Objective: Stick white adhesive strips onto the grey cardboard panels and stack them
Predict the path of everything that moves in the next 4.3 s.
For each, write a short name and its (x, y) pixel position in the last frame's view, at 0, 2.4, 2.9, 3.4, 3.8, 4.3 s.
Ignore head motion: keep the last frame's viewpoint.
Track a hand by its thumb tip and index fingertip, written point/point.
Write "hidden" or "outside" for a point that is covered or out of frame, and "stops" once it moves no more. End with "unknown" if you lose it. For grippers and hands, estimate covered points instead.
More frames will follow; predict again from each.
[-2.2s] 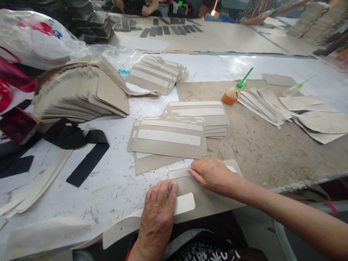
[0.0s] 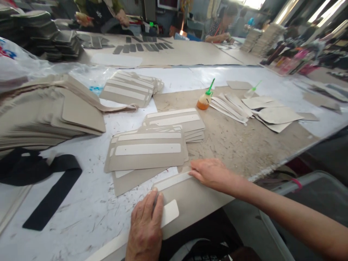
right hand: (192, 172)/(195, 173) (208, 166)/(210, 163) (214, 145)/(218, 154) (201, 144)/(202, 135) (188, 155)/(186, 141) (170, 169)/(163, 154)

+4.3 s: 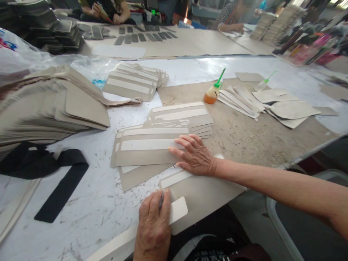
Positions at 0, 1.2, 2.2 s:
wide white adhesive strip: (139, 233) (114, 231) (150, 259)
left hand: (158, 212)/(170, 193) (129, 216)/(140, 201) (146, 260)/(156, 236)
right hand: (177, 165)/(170, 150) (149, 176)/(144, 163) outside

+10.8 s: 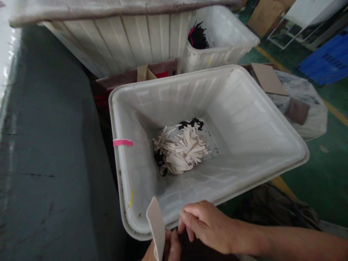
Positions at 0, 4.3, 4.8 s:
right hand: (180, 216)/(182, 239) (163, 169)/(164, 167) (160, 169)/(161, 168)

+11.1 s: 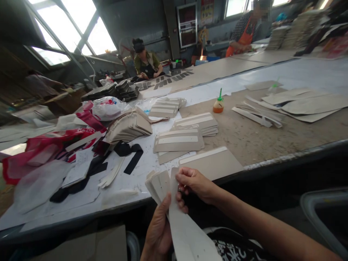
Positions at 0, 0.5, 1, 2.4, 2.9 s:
bunch of white strips: (171, 210) (170, 219) (199, 218) (182, 195) (181, 192)
white adhesive strip with holes: (179, 214) (186, 198) (199, 194) (202, 165) (203, 165)
left hand: (173, 193)/(178, 193) (181, 211)/(179, 202) (194, 215)/(193, 219) (185, 189)/(191, 179) (184, 187)/(191, 179)
right hand: (176, 175)/(180, 183) (189, 172)/(186, 175) (215, 203)/(207, 192) (194, 166)/(198, 167) (194, 165)/(197, 167)

